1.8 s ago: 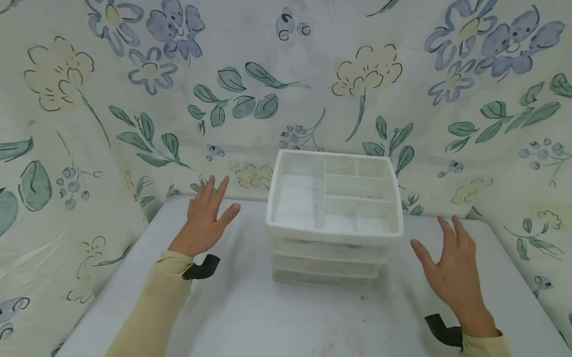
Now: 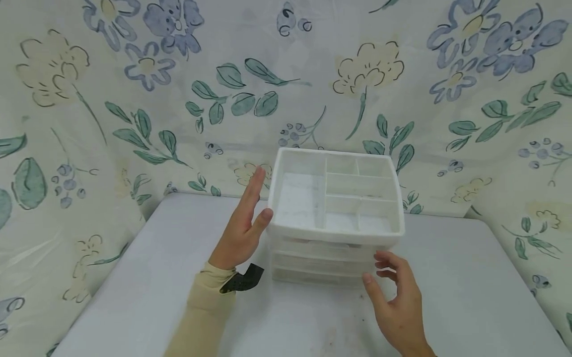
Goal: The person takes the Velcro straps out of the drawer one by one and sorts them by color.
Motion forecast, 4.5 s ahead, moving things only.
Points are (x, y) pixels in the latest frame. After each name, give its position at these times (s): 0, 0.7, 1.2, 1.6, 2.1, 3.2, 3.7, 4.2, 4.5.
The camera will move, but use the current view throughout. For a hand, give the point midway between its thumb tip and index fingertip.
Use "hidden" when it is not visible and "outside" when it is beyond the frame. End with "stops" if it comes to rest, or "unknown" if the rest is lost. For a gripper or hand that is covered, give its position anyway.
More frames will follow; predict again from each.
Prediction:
clear plastic drawer: (329, 248) (329, 248) (329, 248) (329, 248) (327, 248) (327, 252) (327, 256) (327, 259) (328, 262)
right hand: (356, 260) (322, 264) (316, 257) (317, 254) (316, 250) (317, 260) (318, 266) (320, 272) (320, 276)

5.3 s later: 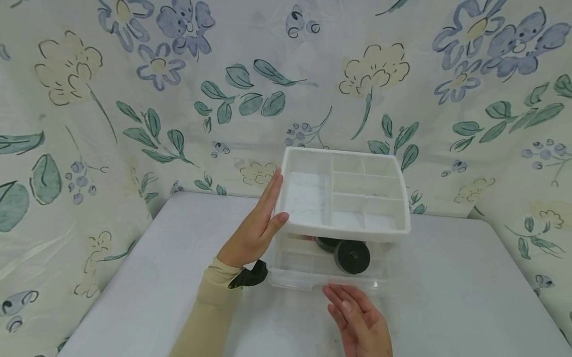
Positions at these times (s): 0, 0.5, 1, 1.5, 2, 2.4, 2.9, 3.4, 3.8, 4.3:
right hand: (324, 286) (325, 291) (325, 297) (318, 307) (332, 309) (344, 281) (340, 259) (336, 263) (332, 267) (332, 270)

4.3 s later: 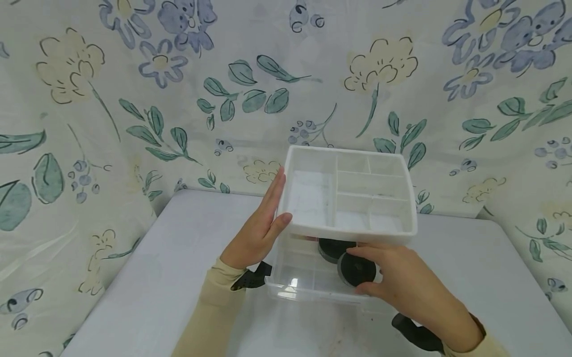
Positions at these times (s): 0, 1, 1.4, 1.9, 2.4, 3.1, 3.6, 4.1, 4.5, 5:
smaller black Velcro roll: (357, 269) (364, 265) (376, 264) (396, 263) (420, 255) (439, 240) (438, 234) (434, 233) (431, 234) (426, 236)
right hand: (335, 272) (343, 265) (355, 262) (375, 261) (399, 254) (422, 237) (422, 229) (416, 229) (411, 230) (406, 233)

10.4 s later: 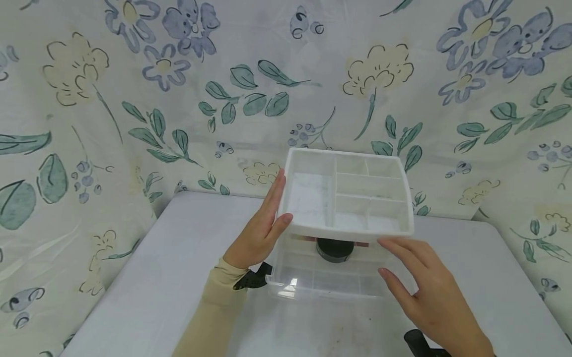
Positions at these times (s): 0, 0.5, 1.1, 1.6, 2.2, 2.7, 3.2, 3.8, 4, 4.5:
larger black Velcro roll: (334, 249) (334, 249) (334, 249) (334, 249) (339, 255) (344, 266) (344, 266) (344, 267) (344, 267) (352, 266)
right hand: (361, 252) (337, 260) (327, 264) (322, 263) (326, 269) (331, 276) (323, 273) (322, 271) (320, 267) (329, 266)

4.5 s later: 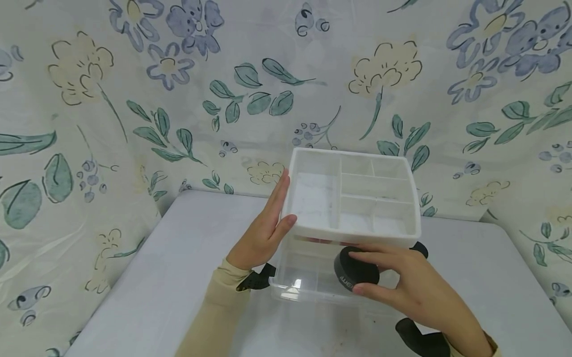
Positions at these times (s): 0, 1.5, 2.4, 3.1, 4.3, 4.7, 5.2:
larger black Velcro roll: (357, 269) (429, 258) (447, 241) (445, 241) (444, 248) (443, 250) (442, 254)
right hand: (333, 268) (408, 258) (425, 240) (423, 238) (423, 246) (424, 249) (423, 253)

